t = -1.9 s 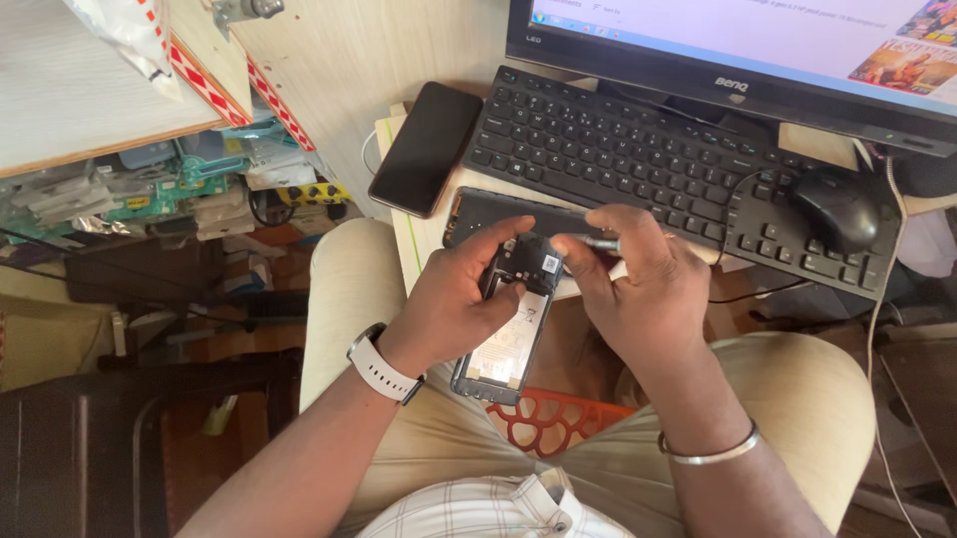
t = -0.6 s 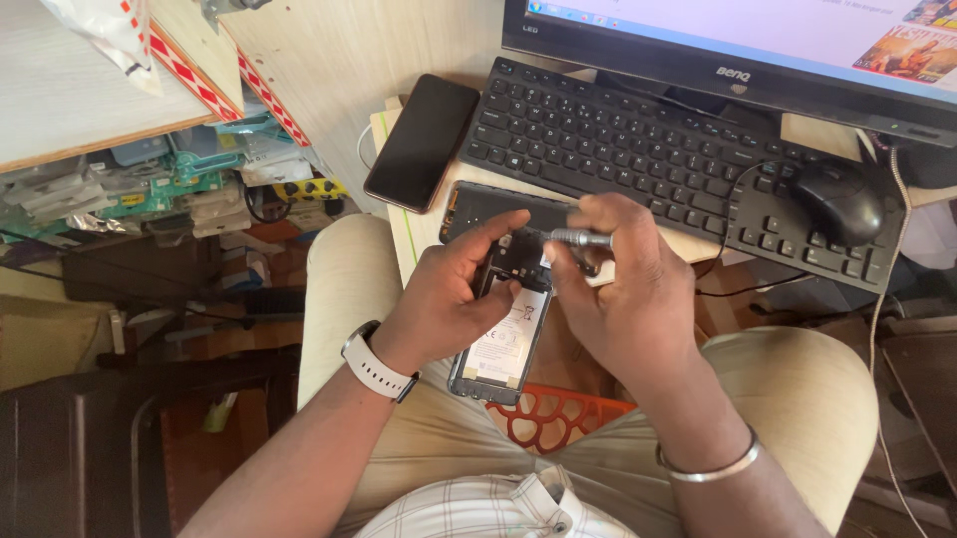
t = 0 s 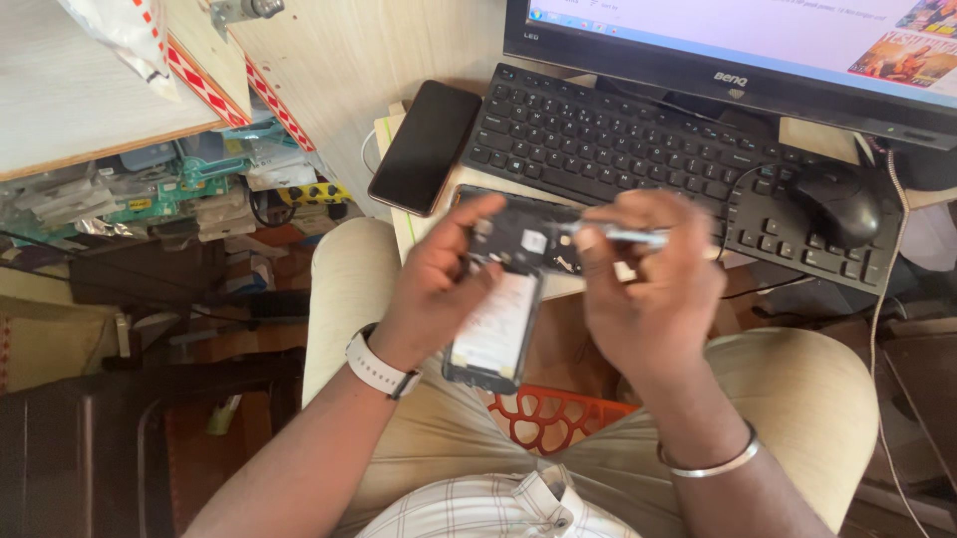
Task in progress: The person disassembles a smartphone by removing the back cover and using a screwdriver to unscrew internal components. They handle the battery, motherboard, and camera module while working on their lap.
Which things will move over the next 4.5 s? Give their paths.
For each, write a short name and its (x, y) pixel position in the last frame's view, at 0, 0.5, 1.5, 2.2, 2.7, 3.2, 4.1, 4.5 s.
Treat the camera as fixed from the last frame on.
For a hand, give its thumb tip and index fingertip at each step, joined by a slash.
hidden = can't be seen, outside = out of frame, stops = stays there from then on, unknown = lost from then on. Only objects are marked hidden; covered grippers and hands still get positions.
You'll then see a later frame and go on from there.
opened smartphone with exposed battery: (496, 302) (456, 261) (496, 282) stops
silver precision screwdriver: (616, 233) (580, 235) (587, 239) (614, 225) (603, 226) (606, 229) (590, 232) (586, 232)
left hand: (498, 270)/(499, 200) (447, 232)/(452, 188) (516, 262)/(512, 251) (512, 270)/(512, 219) (511, 272)/(511, 214) stops
right hand: (584, 228)/(630, 195) (563, 246)/(582, 206) (580, 250)/(601, 204) (600, 239)/(631, 195) (596, 241)/(618, 197) (596, 240)/(618, 199) (570, 238)/(599, 197) (572, 245)/(590, 193)

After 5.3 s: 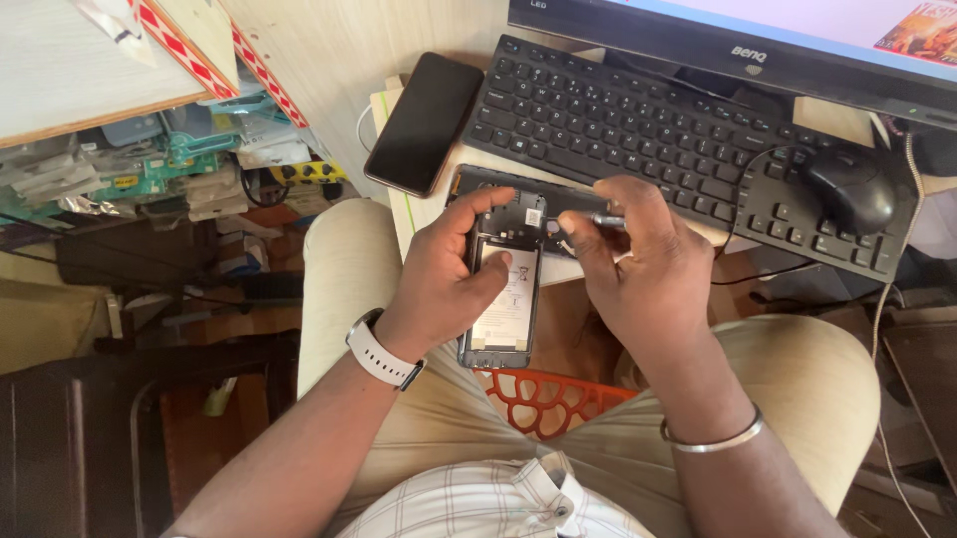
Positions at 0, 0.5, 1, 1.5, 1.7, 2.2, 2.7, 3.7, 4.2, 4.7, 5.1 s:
opened smartphone with exposed battery: (502, 278) (501, 278) (501, 276) (453, 241) (450, 234) (482, 245) (494, 257) (496, 258) (499, 259) (482, 294) (440, 323)
silver precision screwdriver: (595, 221) (583, 220) (610, 213) (597, 209) (582, 211) (617, 203) (593, 215) (593, 220) (601, 217) (647, 209) (588, 241)
left hand: (505, 263)/(511, 199) (506, 260)/(514, 195) (504, 257)/(507, 194) (440, 217)/(441, 156) (439, 210)/(445, 163) (490, 233)/(500, 201) (513, 244)/(518, 225) (512, 239)/(513, 230) (509, 250)/(518, 182) (450, 273)/(482, 206) (391, 201)/(513, 214)
right hand: (564, 219)/(599, 177) (573, 229)/(590, 179) (590, 215)/(629, 170) (583, 223)/(604, 176) (570, 221)/(587, 184) (611, 209)/(630, 176) (596, 219)/(606, 188) (584, 229)/(604, 197) (593, 225)/(612, 190) (652, 216)/(671, 185) (583, 247)/(613, 214)

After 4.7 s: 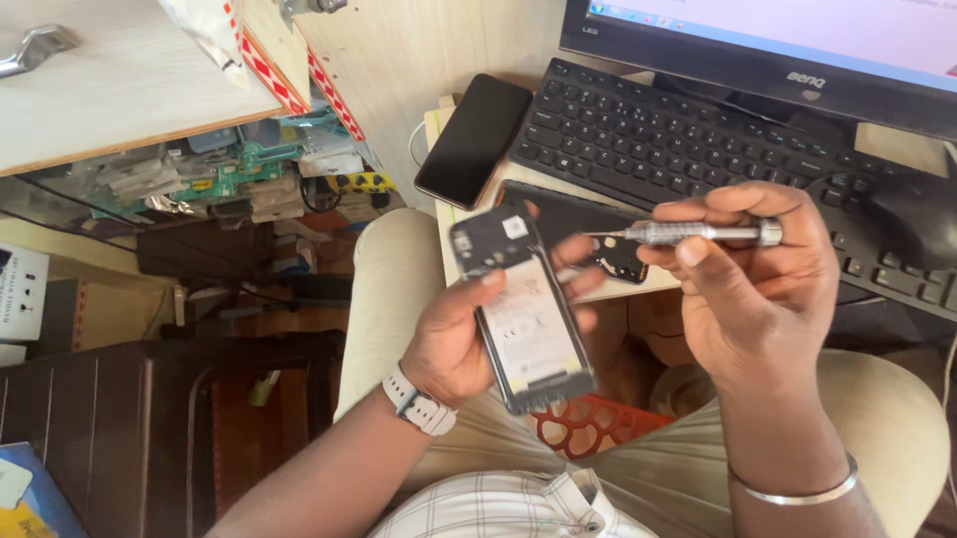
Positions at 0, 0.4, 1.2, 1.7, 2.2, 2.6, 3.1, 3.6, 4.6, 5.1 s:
opened smartphone with exposed battery: (520, 309) (477, 335) (516, 328) (538, 270) (542, 271) (536, 267) (536, 266) (549, 279) stops
silver precision screwdriver: (691, 233) (630, 263) (684, 236) (646, 239) (631, 244) (632, 245) (631, 247) (633, 253) (603, 253) (605, 258)
left hand: (491, 288)/(524, 224) (437, 216)/(553, 233) (488, 295)/(576, 299) (551, 265)/(545, 212) (555, 265)/(544, 239) (551, 260)/(545, 251) (557, 263)/(549, 252) (550, 285)/(541, 186) (549, 290)/(546, 192) (553, 295)/(551, 192)
right hand: (696, 240)/(717, 210) (624, 269)/(656, 237) (684, 240)/(712, 218) (643, 247)/(664, 215) (627, 253)/(648, 221) (625, 252)/(646, 221) (627, 254)/(646, 222) (617, 260)/(646, 228) (590, 273)/(617, 231) (584, 277)/(621, 229)

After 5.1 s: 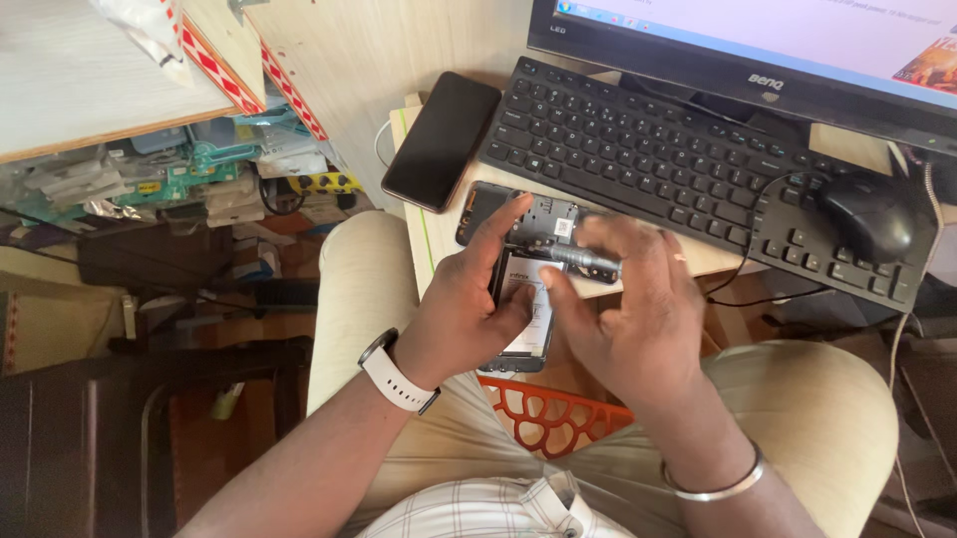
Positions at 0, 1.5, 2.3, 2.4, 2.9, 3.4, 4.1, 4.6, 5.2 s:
opened smartphone with exposed battery: (528, 284) (526, 285) (457, 241) (461, 242) (509, 268) (511, 270) (514, 274) (527, 297) (526, 298)
silver precision screwdriver: (579, 259) (576, 263) (599, 231) (591, 231) (645, 227) (610, 242) (620, 251) (625, 244) (611, 243)
left hand: (527, 296)/(523, 192) (523, 295)/(510, 183) (445, 240)/(450, 166) (450, 243)/(454, 168) (516, 271)/(526, 250) (530, 270)/(529, 260) (531, 281)/(534, 261) (531, 306)/(554, 289) (532, 309)/(552, 291)
right hand: (558, 278)/(594, 229) (554, 278)/(585, 233) (589, 242)/(605, 215) (582, 241)/(595, 216) (649, 221)/(662, 198) (614, 238)/(622, 216) (609, 256)/(638, 220) (610, 245)/(641, 214) (586, 252)/(622, 209)

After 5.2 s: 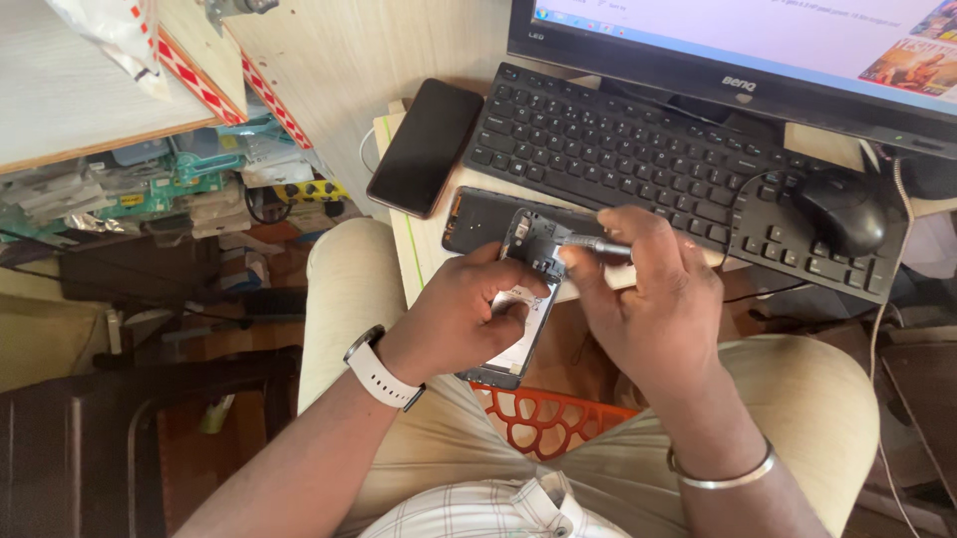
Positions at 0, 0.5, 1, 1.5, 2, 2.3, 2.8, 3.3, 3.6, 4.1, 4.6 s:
opened smartphone with exposed battery: (514, 299) (516, 300) (516, 298) (514, 297) (515, 295) (516, 295) (516, 295) (512, 296) (447, 244) (451, 246) (494, 261)
silver precision screwdriver: (595, 244) (595, 250) (586, 247) (591, 251) (578, 250) (570, 256) (585, 249) (578, 259) (614, 227) (534, 249) (608, 238)
left hand: (521, 310)/(540, 292) (519, 312)/(539, 292) (523, 309)/(540, 290) (521, 308)/(539, 294) (523, 307)/(541, 289) (520, 306)/(543, 289) (518, 309)/(540, 292) (514, 304)/(535, 280) (437, 249)/(436, 214) (438, 249)/(442, 217) (504, 266)/(508, 254)
right hand: (571, 253)/(604, 210) (568, 246)/(600, 208) (573, 267)/(593, 219) (558, 251)/(604, 207) (560, 256)/(589, 217) (554, 263)/(578, 235) (566, 262)/(592, 226) (559, 255)/(590, 230) (596, 234)/(614, 218) (533, 259)/(535, 243) (620, 232)/(630, 211)

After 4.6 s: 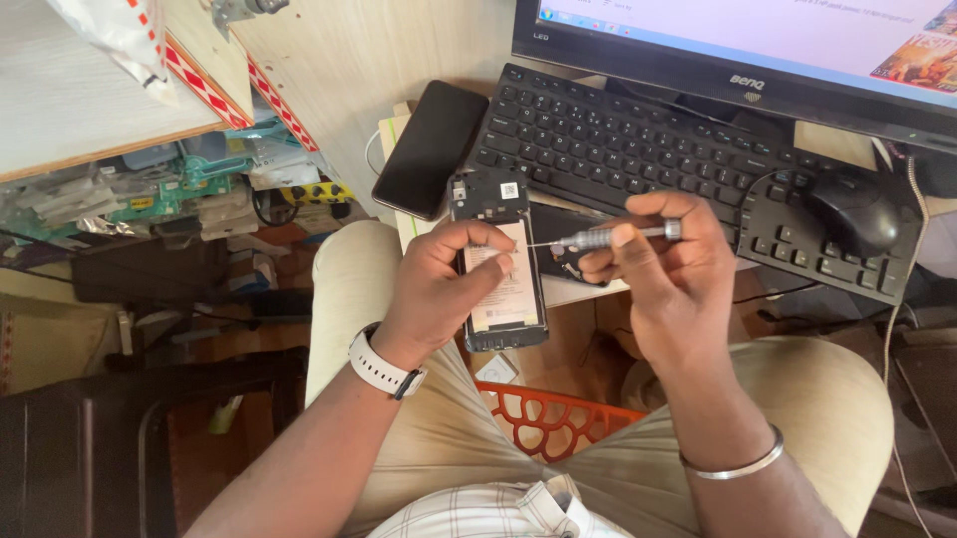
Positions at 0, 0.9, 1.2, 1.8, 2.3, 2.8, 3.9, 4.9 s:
opened smartphone with exposed battery: (496, 260) (501, 264) (503, 266) (504, 268) (511, 273) (521, 285) stops
silver precision screwdriver: (610, 236) (598, 250) (597, 249) (599, 252) (623, 243) (639, 228) (618, 227) (603, 235)
left hand: (506, 265)/(510, 253) (518, 267)/(517, 261) (520, 269)/(520, 263) (525, 271)/(522, 265) (526, 285)/(527, 269) (529, 299)/(540, 289) (526, 298)/(537, 292) (523, 301)/(538, 297)
right hand: (622, 230)/(632, 209) (599, 250)/(618, 219) (598, 253)/(617, 220) (604, 254)/(615, 220) (627, 240)/(649, 207) (635, 228)/(662, 201) (608, 245)/(630, 191) (593, 244)/(611, 203)

